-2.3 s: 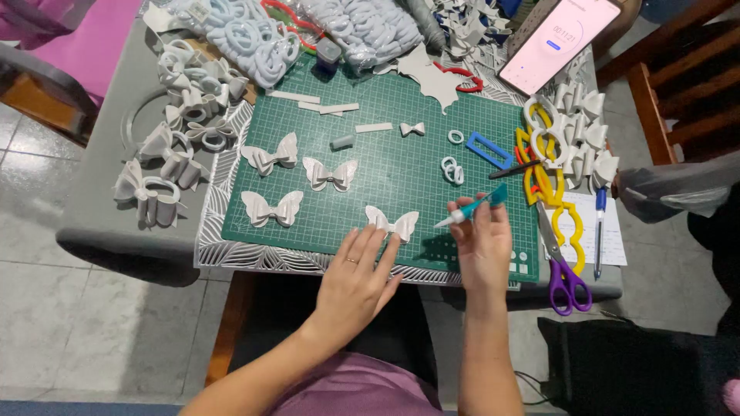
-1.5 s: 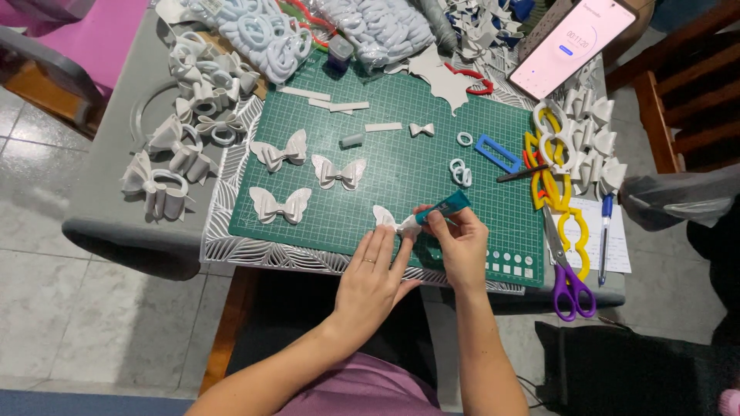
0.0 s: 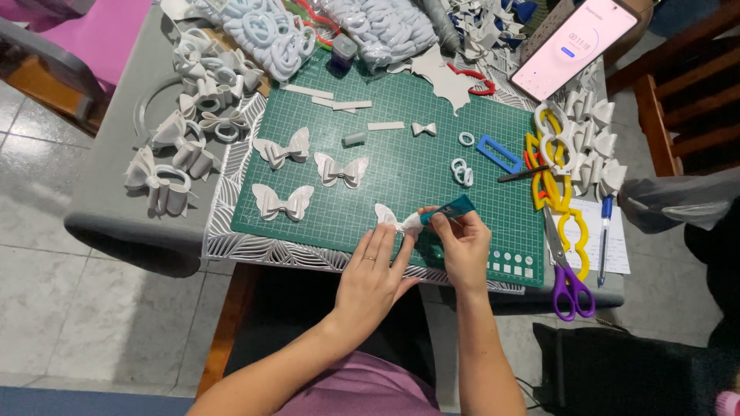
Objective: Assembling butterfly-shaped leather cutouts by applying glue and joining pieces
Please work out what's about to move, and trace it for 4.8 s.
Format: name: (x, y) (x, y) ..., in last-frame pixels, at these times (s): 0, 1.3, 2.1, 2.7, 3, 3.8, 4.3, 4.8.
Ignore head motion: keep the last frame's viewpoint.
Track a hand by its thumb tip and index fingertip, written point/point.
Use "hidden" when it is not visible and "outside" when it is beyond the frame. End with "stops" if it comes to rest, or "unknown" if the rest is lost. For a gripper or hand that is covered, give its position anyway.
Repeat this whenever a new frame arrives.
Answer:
teal glue tube: (442, 211) hidden (507, 205) stops
small white leather bow: (424, 128) (425, 128) (427, 184) (419, 222) (416, 223) (408, 225) stops
right hand: (431, 212)/(431, 207) (439, 140)/(431, 118) (433, 192)/(437, 177) (423, 226)/(425, 212) (421, 228)/(419, 215) (419, 230)/(415, 222) (416, 233)/(411, 227) (415, 234)/(409, 230)

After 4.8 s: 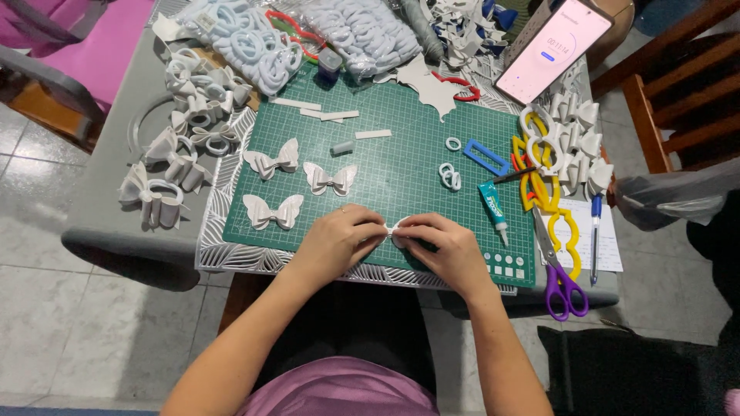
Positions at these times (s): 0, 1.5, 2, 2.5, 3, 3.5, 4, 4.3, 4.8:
left hand: (379, 238)/(383, 235) (376, 278)/(388, 232) (377, 280)/(388, 232) (375, 279)/(388, 233) (377, 281)/(387, 233) (378, 280)/(387, 233) (378, 280)/(387, 233) (377, 280)/(386, 233) (373, 281)/(387, 234)
right hand: (402, 240)/(395, 236) (375, 280)/(395, 232) (374, 280)/(396, 232) (374, 279)/(394, 232) (374, 280)/(394, 232) (377, 282)/(392, 233) (381, 282)/(393, 234) (380, 286)/(393, 234) (442, 273)/(456, 244)

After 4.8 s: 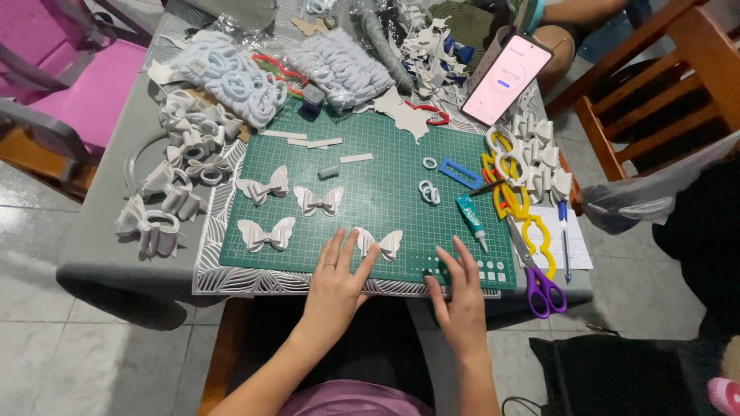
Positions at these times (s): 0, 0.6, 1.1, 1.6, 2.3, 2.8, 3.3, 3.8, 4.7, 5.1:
teal glue tube: (471, 218) (471, 218) (471, 218) (471, 218) (471, 218) (471, 218) (471, 218) (469, 210) (434, 225) (421, 223)
white leather butterfly cutout: (378, 244) (378, 244) (378, 244) (378, 244) (380, 246) (400, 247) (375, 253) (385, 248) (381, 241) (380, 242)
small white leather bow: (378, 246) (378, 246) (378, 246) (378, 246) (391, 248) (400, 249) hidden hidden hidden hidden
left hand: (366, 294)/(376, 246) (378, 304)/(378, 243) (421, 333)/(407, 266) (378, 259)/(376, 246) (382, 259)/(379, 248) (388, 261)/(379, 228) (375, 259)/(384, 250) (382, 247)/(378, 237) (391, 291)/(393, 250) (397, 304)/(392, 250)
right hand: (431, 277)/(441, 249) (500, 265)/(485, 267) (470, 261)/(453, 265) (484, 267)/(469, 270) (418, 266)/(428, 260) (407, 256)/(435, 232) (405, 265)/(415, 261) (474, 220)/(480, 218) (424, 227)/(423, 221) (412, 225)/(410, 223)

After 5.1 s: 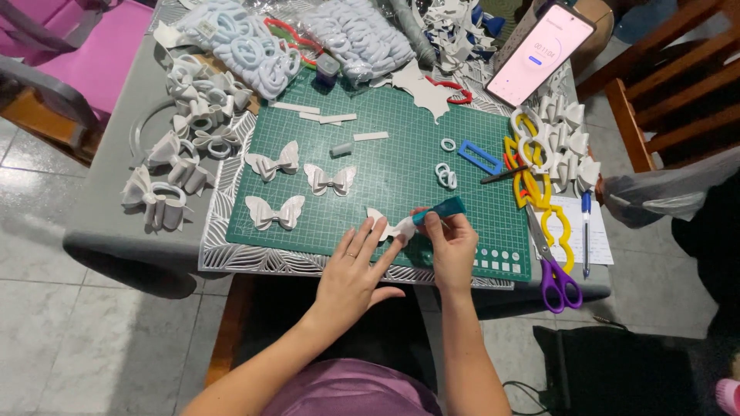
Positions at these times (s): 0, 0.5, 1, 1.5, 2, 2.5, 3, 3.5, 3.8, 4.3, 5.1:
teal glue tube: (437, 211) (430, 210) (429, 211) (429, 211) (433, 214) (480, 203) (483, 204) stops
pale blue hair tie: (451, 180) (451, 180) (451, 180) (451, 180) (451, 180) (451, 180) (451, 178) (429, 195) (414, 211) (410, 215) (401, 229)
left hand: (406, 293)/(404, 238) (405, 290)/(403, 240) (405, 289)/(403, 240) (405, 288)/(402, 240) (404, 289)/(404, 238) (407, 292)/(405, 239) (392, 266)/(394, 235) (417, 219)/(418, 196) (411, 217)/(412, 209) (404, 218)/(412, 208) (392, 232)/(391, 229)
right hand: (427, 213)/(425, 210) (419, 210)/(419, 210) (417, 211)/(416, 212) (416, 212)/(417, 214) (422, 214)/(423, 216) (484, 200)/(490, 195) (457, 180)/(460, 178) (437, 199)/(436, 196) (423, 217)/(420, 215) (416, 214)/(420, 215) (407, 230)/(411, 228)

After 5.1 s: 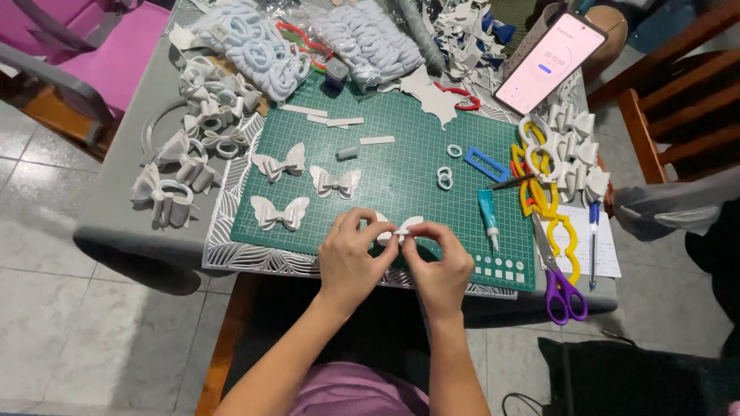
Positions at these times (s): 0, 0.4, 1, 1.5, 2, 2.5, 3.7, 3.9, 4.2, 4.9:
white leather strip: (377, 140) (377, 140) (377, 140) (377, 140) (377, 140) (377, 140) (378, 146) (374, 133) (378, 117) (378, 118)
left hand: (393, 235)/(392, 232) (390, 235)/(388, 233) (387, 235)/(386, 227) (391, 236)/(397, 231) (388, 247)/(392, 237) (385, 247)/(389, 235) (385, 246)/(390, 231) (383, 255)/(391, 231) stops
right hand: (408, 233)/(411, 232) (405, 232)/(408, 229) (401, 234)/(404, 228) (400, 236)/(405, 226) (400, 235)/(404, 226) (396, 235)/(398, 221) (383, 146)/(386, 145) (380, 135)/(380, 132) (383, 123)/(383, 120) (381, 126)/(381, 125)

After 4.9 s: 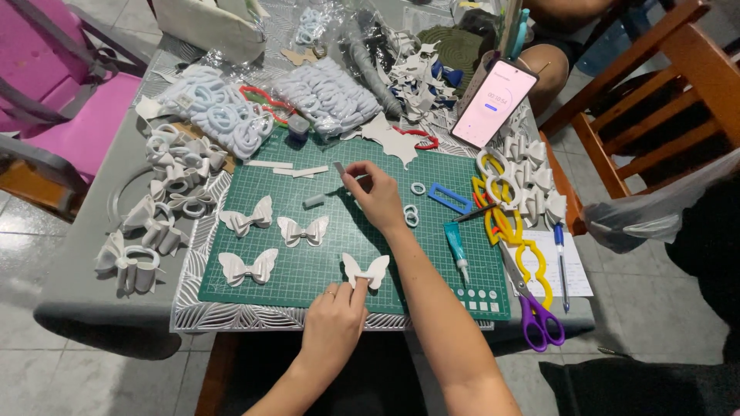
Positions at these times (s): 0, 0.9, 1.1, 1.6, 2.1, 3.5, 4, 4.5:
white leather strip: (340, 170) (343, 166) (343, 166) (341, 166) (339, 167) (344, 168) (413, 237) (409, 289)
left hand: (359, 305)/(362, 278) (359, 306)/(363, 278) (359, 306)/(363, 278) (359, 306)/(363, 278) (357, 305)/(362, 278) (353, 303)/(361, 278) (355, 301)/(361, 281) (371, 309)/(370, 301)
right hand: (344, 177)/(345, 175) (346, 174)/(348, 173) (346, 174)/(347, 173) (344, 174)/(346, 172) (342, 175)/(345, 174) (348, 174)/(348, 172) (407, 239)/(409, 235) (408, 295)/(410, 288)

